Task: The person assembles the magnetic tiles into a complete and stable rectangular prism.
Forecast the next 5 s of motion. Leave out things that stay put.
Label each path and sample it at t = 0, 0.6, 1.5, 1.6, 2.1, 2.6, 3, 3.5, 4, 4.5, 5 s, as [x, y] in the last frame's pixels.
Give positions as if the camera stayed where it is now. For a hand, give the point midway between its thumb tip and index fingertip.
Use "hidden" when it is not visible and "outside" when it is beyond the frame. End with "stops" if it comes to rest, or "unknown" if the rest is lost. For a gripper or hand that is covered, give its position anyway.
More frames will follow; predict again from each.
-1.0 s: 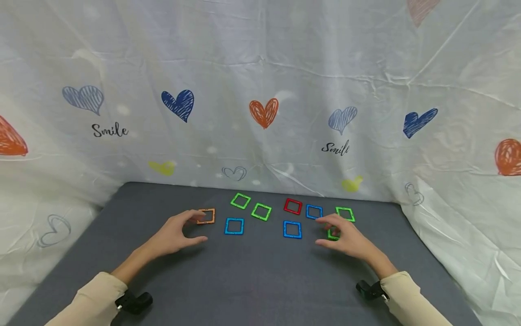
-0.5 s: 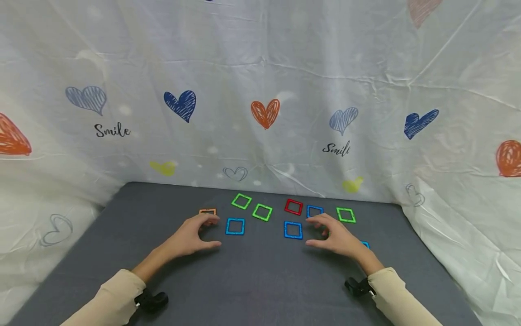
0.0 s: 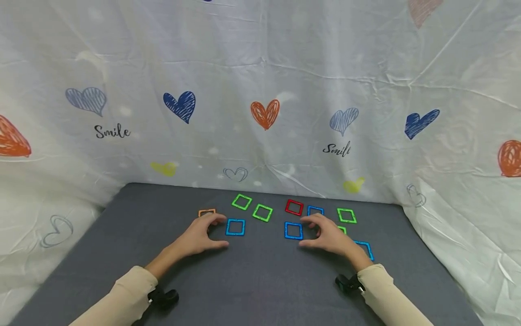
light blue square magnetic tile: [235, 227] [235, 227] [238, 229] [239, 228] [242, 228] [248, 229] [253, 230] [254, 231] [257, 234] stops
blue square magnetic tile: [294, 231] [294, 231] [294, 231] [294, 231] [288, 230] [279, 231] [273, 231] [273, 232] [276, 235] stops
left hand: [226, 232] [232, 228] [234, 229] [234, 228] [237, 228] [245, 229] [248, 230] [249, 231] [253, 234] [254, 236] [244, 235]
right hand: [298, 232] [295, 232] [295, 233] [295, 233] [290, 231] [280, 231] [274, 232] [274, 233] [277, 236] stops

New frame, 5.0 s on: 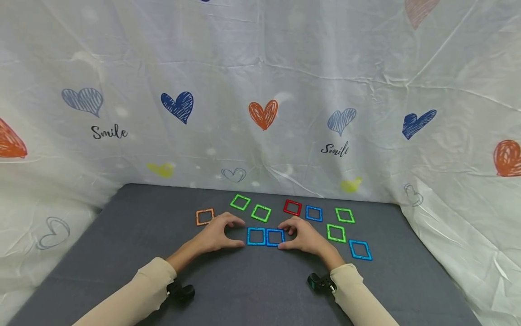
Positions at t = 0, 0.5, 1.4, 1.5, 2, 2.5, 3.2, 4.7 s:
orange square magnetic tile: [205, 216] [205, 216] [205, 216] [205, 216] [205, 216] [205, 216] [204, 218] [223, 226]
left hand: [242, 235] [217, 229] [194, 221] [196, 220] [201, 220] [198, 218] [198, 219] [216, 226]

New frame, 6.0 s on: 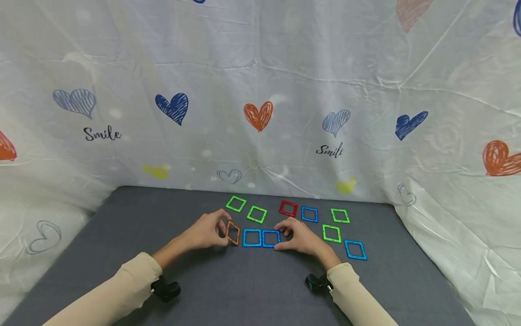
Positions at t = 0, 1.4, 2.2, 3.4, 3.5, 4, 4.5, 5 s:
left hand: [227, 231] [241, 225] stops
right hand: [272, 240] [272, 240] [293, 234] [336, 243] [336, 242] [332, 241] [333, 244] [330, 235]

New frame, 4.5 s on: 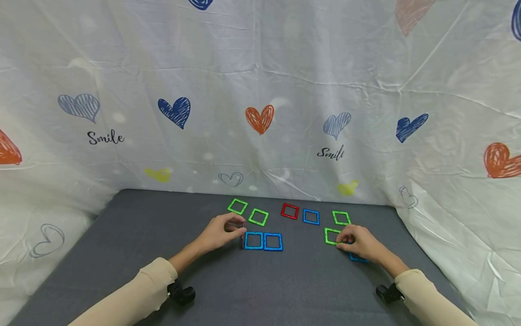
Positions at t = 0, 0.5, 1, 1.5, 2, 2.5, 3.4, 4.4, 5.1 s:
green square magnetic tile: [334, 237] [328, 228] [320, 230] [308, 234] [301, 234] [286, 240] [260, 243] [253, 244] [253, 245]
right hand: [335, 246] [331, 238] [322, 233] [313, 232] [305, 233] [291, 239] [266, 241] [257, 244] [263, 243]

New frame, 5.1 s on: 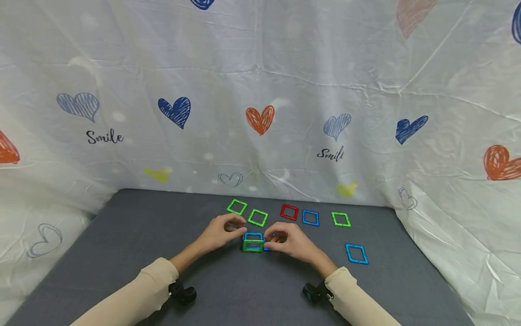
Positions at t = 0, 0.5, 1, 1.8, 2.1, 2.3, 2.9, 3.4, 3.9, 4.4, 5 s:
light blue square magnetic tile: [357, 254] [357, 254] [357, 254] [357, 254] [357, 254] [357, 254] [357, 254] [360, 255] [360, 255] [361, 250] [351, 243]
right hand: [262, 244] [286, 241] [314, 240] [354, 247] [365, 251] [368, 256] [362, 259] [362, 263] [362, 263] [364, 256] [356, 245]

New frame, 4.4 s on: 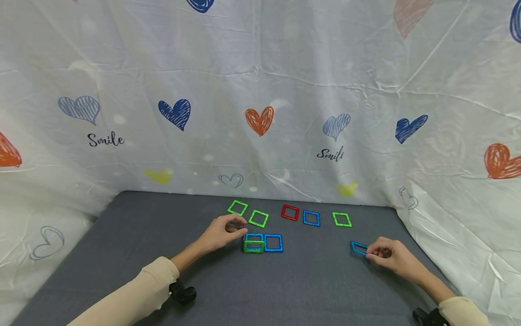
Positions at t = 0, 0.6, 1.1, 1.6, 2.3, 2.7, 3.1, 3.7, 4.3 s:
light blue square magnetic tile: [361, 250] [351, 242] [340, 244] [333, 241] [321, 242] [309, 242] [300, 242] [285, 245] [276, 247]
right hand: [366, 256] [357, 245] [347, 240] [340, 238] [327, 239] [315, 239] [306, 239] [292, 242] [282, 244]

